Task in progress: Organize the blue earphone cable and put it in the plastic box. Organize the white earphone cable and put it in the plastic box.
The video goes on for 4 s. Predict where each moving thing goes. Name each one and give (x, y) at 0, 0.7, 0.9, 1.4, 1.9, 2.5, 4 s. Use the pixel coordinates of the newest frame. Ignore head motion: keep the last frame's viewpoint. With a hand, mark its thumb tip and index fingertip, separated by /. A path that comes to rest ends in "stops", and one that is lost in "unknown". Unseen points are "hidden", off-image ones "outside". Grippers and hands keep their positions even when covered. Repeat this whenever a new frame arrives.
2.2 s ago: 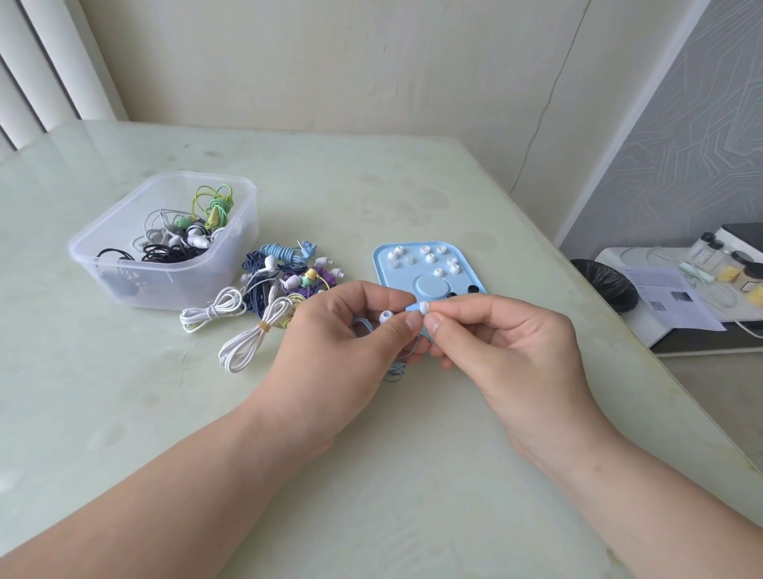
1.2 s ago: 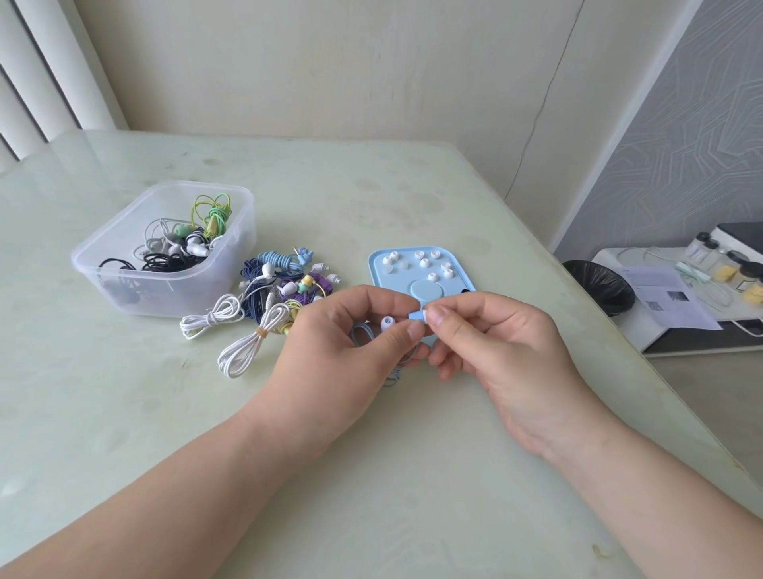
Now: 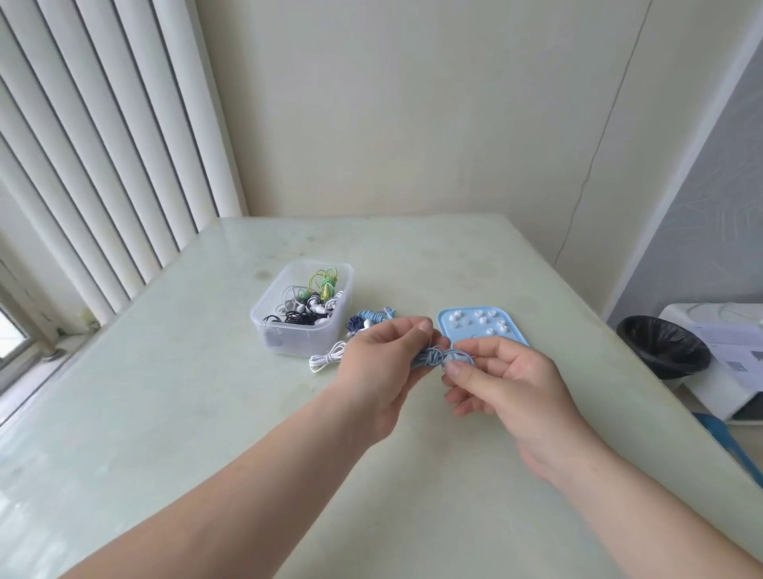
light blue earphones: (439, 357) (445, 385) (441, 375) (387, 313) (345, 303) (303, 293) (303, 293)
white earphones with tan band: (358, 378) (358, 378) (358, 378) (358, 378) (358, 378) (374, 359) (450, 421)
left hand: (425, 329)/(436, 336) (439, 365)/(449, 345) (436, 350)/(441, 340) (407, 320)/(397, 308) (318, 288)/(317, 272) (375, 377)/(370, 352) (483, 366)/(493, 368)
right hand: (451, 366)/(454, 350) (461, 366)/(450, 357) (454, 371)/(452, 343) (409, 318)/(412, 311) (372, 306)/(364, 300) (421, 340)/(414, 346) (497, 374)/(496, 356)

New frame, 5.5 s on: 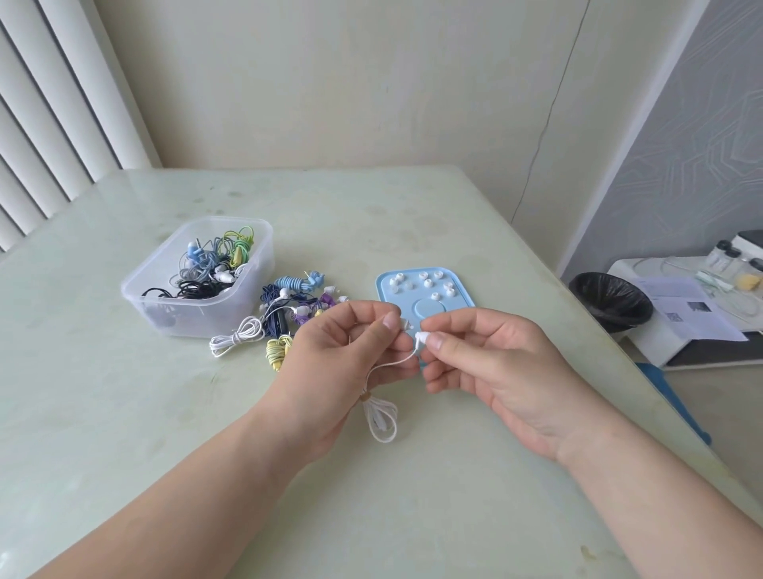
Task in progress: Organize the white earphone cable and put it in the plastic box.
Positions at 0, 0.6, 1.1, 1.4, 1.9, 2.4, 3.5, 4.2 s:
white earphones with tan band: (377, 406) (378, 423) (380, 422) (370, 410) (362, 395) (366, 406) (368, 415) (367, 406)
white ear tip: (451, 293) (451, 293) (451, 293) (451, 293) (449, 284) (423, 312) (415, 323) (405, 312)
left hand: (391, 322)/(399, 325) (408, 334)/(410, 336) (408, 342)/(416, 335) (402, 331)/(407, 325) (397, 323)/(405, 318) (401, 328)/(408, 323) (402, 330)/(407, 335) (397, 323)/(401, 321)
right hand: (432, 345)/(424, 334) (422, 363)/(425, 355) (482, 325)/(474, 325) (470, 316)/(465, 323) (459, 290)/(455, 296) (427, 320)/(427, 315) (420, 337)/(420, 325) (437, 291)/(433, 295)

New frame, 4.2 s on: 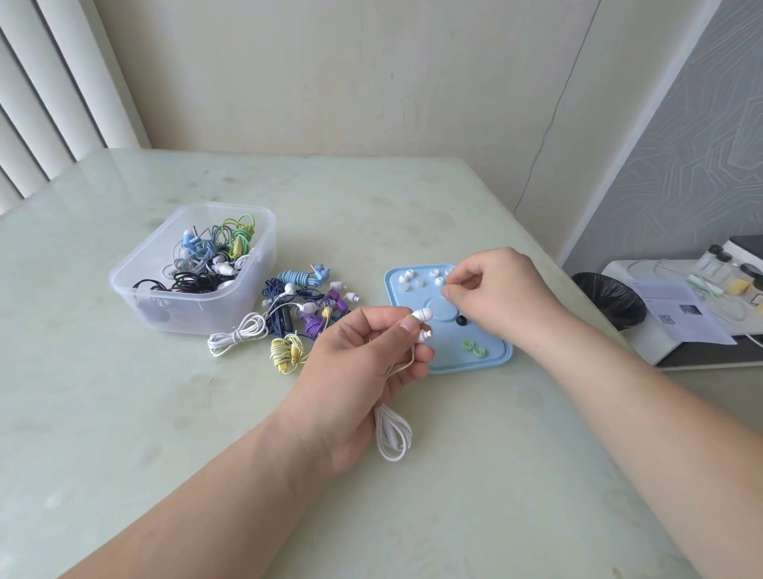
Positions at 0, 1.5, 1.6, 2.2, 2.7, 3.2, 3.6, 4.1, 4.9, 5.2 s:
white earphones with tan band: (390, 418) (393, 418) (393, 419) (392, 421) (390, 421) (392, 424) (393, 426) (391, 436) stops
white ear tip: (445, 290) (449, 326) (449, 328) (446, 328) (438, 329) (445, 334) (448, 337) (455, 336) (448, 333) (443, 333)
left hand: (416, 325)/(420, 323) (432, 344)/(425, 314) (436, 347)/(428, 317) (431, 346)/(423, 318) (426, 342)/(416, 319) (434, 346)/(428, 314) (437, 350)/(424, 316) (446, 349)/(426, 320) (447, 351)/(421, 317) (437, 349)/(418, 312)
right hand: (451, 290)/(447, 294) (456, 339)/(450, 326) (457, 340)/(451, 327) (452, 337)/(449, 328) (449, 340)/(443, 332) (457, 339)/(445, 333) (459, 338)/(456, 328) (463, 338)/(453, 336) stops

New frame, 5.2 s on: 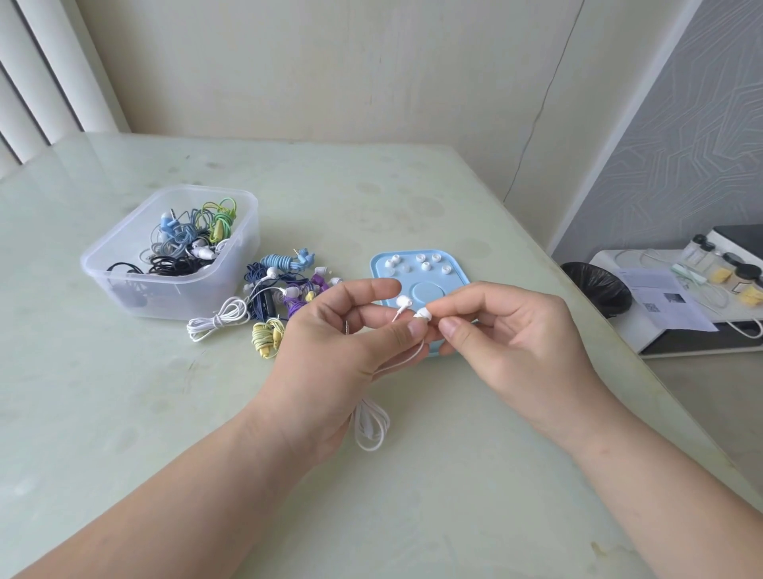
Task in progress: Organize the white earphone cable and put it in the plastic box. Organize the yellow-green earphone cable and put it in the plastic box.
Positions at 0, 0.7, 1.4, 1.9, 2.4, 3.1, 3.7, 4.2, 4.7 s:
white earphones with tan band: (370, 413) (379, 394) (360, 390) (166, 223) (207, 238) stops
yellow-green earphones: (267, 338) (267, 338) (267, 338) (267, 338) (267, 338) (251, 337) (236, 336) (241, 288) (269, 350)
white ear tip: (426, 314) (430, 299) hidden hidden hidden hidden hidden hidden hidden
left hand: (419, 329)/(401, 293) (419, 327)/(437, 296) (400, 307)/(402, 304) (197, 128)/(187, 118) (172, 247)/(179, 246) (278, 331)/(262, 336) (258, 323)/(300, 297) (204, 267)/(239, 267) (323, 291)/(343, 301)
right hand: (447, 324)/(432, 314) (445, 302)/(439, 286) (446, 318)/(409, 294) (320, 229)/(285, 215) (308, 237)/(285, 219) (376, 282)/(361, 287) (383, 314)/(371, 313) (313, 320)/(299, 308) (350, 311)/(342, 316)

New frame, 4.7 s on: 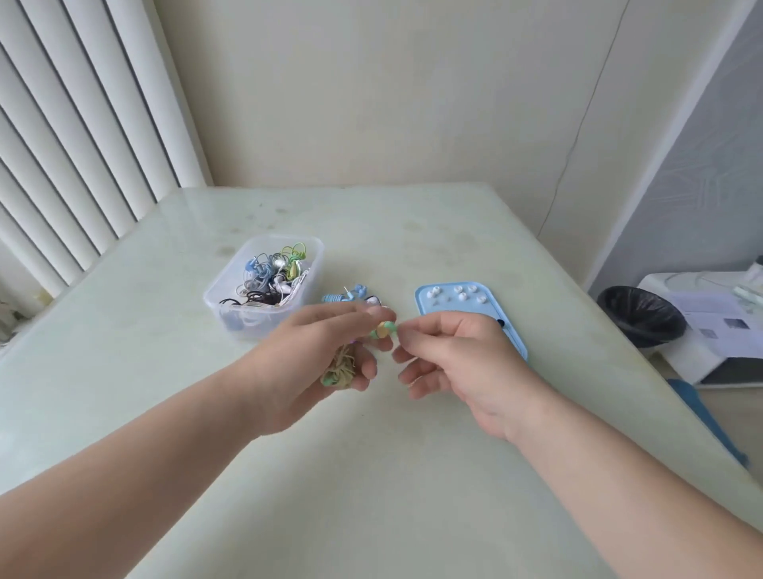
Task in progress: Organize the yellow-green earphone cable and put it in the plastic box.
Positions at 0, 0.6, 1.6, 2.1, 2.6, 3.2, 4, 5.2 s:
yellow-green earphones: (342, 365) (416, 380) (455, 344) (459, 345) (455, 342) (456, 340) (439, 368) (407, 376)
green ear tip: (497, 358) (499, 355) (468, 343) (470, 342) (465, 341) (465, 339) (459, 347) (447, 334)
left hand: (383, 321)/(397, 329) (455, 345)/(458, 343) (449, 349)/(452, 347) (452, 349)/(456, 349) (451, 346)/(451, 350) (448, 345)/(451, 349) (442, 351)/(446, 361) (433, 342)/(434, 335)
right hand: (403, 336)/(396, 340) (501, 346)/(501, 353) (473, 349)/(463, 345) (478, 349)/(466, 342) (473, 354)/(466, 344) (470, 351)/(462, 345) (469, 353)/(462, 347) (483, 353)/(485, 357)

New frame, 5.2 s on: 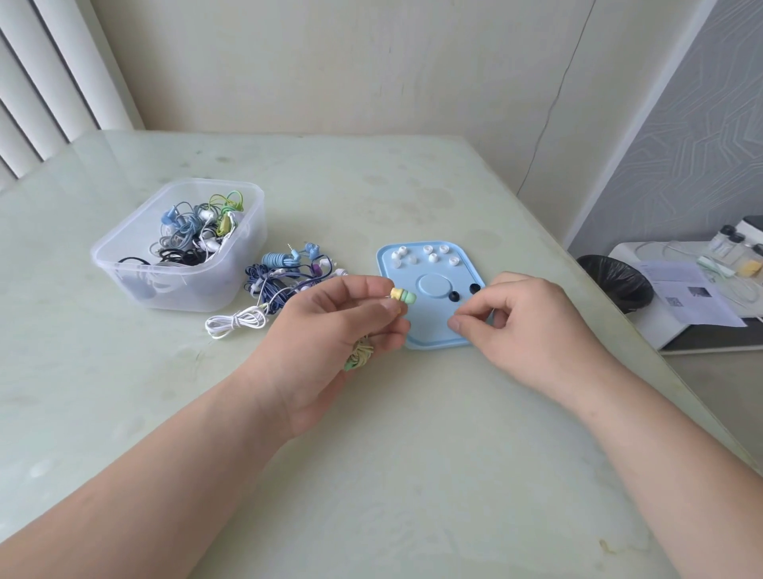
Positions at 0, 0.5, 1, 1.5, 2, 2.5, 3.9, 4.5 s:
yellow-green earphones: (361, 351) (364, 351) (371, 361) (367, 360) (368, 359) (369, 360) (372, 328) (366, 320)
left hand: (393, 309)/(395, 300) (400, 316)/(396, 289) (413, 319)/(403, 279) (411, 319)/(397, 278) (407, 316)/(394, 277) (405, 317)/(392, 286) (399, 270)/(404, 265) (393, 251)/(374, 266)
right hand: (454, 321)/(457, 327) (424, 323)/(424, 309) (427, 309)/(424, 312) (429, 313)/(419, 311) (428, 315)/(422, 310) (427, 318)/(420, 310) (363, 354)/(373, 310) (381, 338)/(376, 310)

